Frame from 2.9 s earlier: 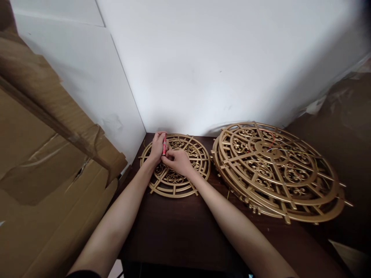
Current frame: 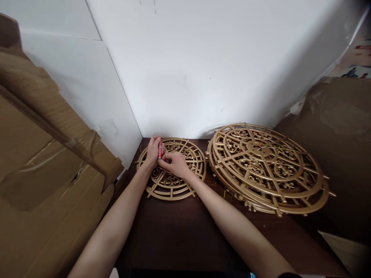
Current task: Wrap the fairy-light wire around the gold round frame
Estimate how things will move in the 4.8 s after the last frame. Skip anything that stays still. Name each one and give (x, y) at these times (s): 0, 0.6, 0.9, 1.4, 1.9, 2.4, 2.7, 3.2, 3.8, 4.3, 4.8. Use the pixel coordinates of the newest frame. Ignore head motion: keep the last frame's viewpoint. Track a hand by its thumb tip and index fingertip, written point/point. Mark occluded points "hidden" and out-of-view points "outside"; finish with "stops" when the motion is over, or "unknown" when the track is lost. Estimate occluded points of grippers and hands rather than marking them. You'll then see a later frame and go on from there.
red batteries: (160, 150) (161, 150) (160, 150) (161, 150) (161, 151) (160, 151) (161, 151) (157, 148) (155, 150) (170, 151) (166, 150)
thin fairy-light wire: (159, 159) (160, 160) (160, 160) (159, 159) (160, 160) (160, 160) (160, 159) (163, 152) (166, 141) (175, 136) (172, 145)
left hand: (162, 138)/(161, 139) (162, 138)/(161, 139) (162, 138)/(161, 139) (163, 137)/(161, 139) (162, 137)/(161, 139) (162, 137)/(161, 139) (163, 138)/(161, 140) (158, 136)/(159, 139) (160, 136)/(166, 136) (176, 154)/(175, 153) (175, 155)/(172, 152)
right hand: (159, 161)/(161, 166) (159, 162)/(162, 167) (159, 161)/(162, 166) (159, 162)/(162, 167) (159, 161)/(163, 167) (159, 162)/(163, 167) (160, 161)/(166, 168) (164, 152)/(163, 157) (167, 141)/(167, 149) (175, 129)/(174, 130) (175, 143)/(171, 135)

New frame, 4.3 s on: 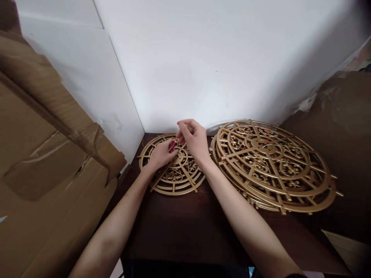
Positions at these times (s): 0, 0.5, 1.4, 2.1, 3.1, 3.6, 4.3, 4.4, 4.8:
red batteries: (172, 147) (168, 146) (163, 142) stops
thin fairy-light wire: (178, 131) (175, 140) (171, 144) (171, 144) (169, 148) (169, 149) (170, 145) stops
left hand: (178, 150)/(177, 148) (177, 151)/(175, 148) (172, 143)/(169, 139) (172, 144)/(169, 140) (172, 144)/(170, 141) (173, 143)/(170, 140) (174, 146)/(170, 140) (175, 146)/(170, 141) (173, 143)/(170, 144)
right hand: (179, 124)/(177, 125) (178, 138)/(174, 130) (173, 153)/(172, 156) (176, 153)/(172, 152) (172, 158)/(169, 163) (173, 160)/(169, 163) (173, 152)/(169, 154) (173, 151)/(169, 151) (170, 150)/(172, 147)

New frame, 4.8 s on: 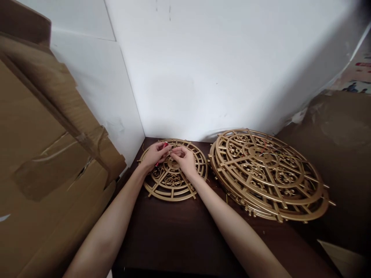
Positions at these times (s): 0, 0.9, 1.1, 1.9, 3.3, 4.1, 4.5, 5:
red batteries: (164, 147) (169, 151) (169, 151) (165, 148) (169, 152) (170, 151) (164, 149) (161, 151)
left hand: (173, 148)/(171, 149) (177, 154)/(174, 156) (178, 154)/(174, 157) (175, 149)/(171, 153) (177, 158)/(175, 155) (177, 157)/(175, 153) (176, 153)/(172, 147) (173, 150)/(168, 144)
right hand: (170, 154)/(172, 152) (176, 149)/(172, 149) (176, 149)/(172, 150) (176, 154)/(173, 150) (179, 150)/(177, 150) (183, 155)/(179, 151) (176, 157)/(173, 155) (172, 155)/(171, 157)

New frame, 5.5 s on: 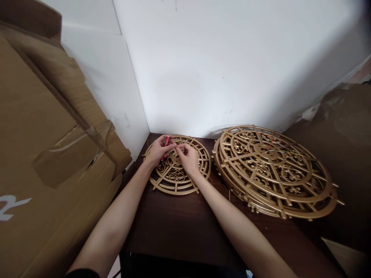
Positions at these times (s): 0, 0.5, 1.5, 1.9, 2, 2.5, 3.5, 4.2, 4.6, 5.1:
red batteries: (166, 144) (166, 145) (174, 149) (175, 148) (175, 148) (173, 145) (167, 142) (165, 145) (166, 143) (167, 149)
left hand: (177, 145)/(173, 140) (177, 145)/(174, 140) (180, 155)/(181, 150) (179, 155)/(181, 151) (179, 156)/(181, 151) (180, 152)/(178, 146) (177, 145)/(173, 139) (176, 144)/(172, 139) (177, 146)/(173, 139) (173, 139)/(176, 140)
right hand: (177, 148)/(175, 149) (178, 146)/(177, 148) (183, 147)/(182, 147) (184, 148)/(183, 146) (184, 147)/(183, 146) (184, 149)/(181, 148) (177, 147)/(176, 149) (181, 145)/(179, 147) (177, 146)/(176, 149) (176, 147)/(174, 150)

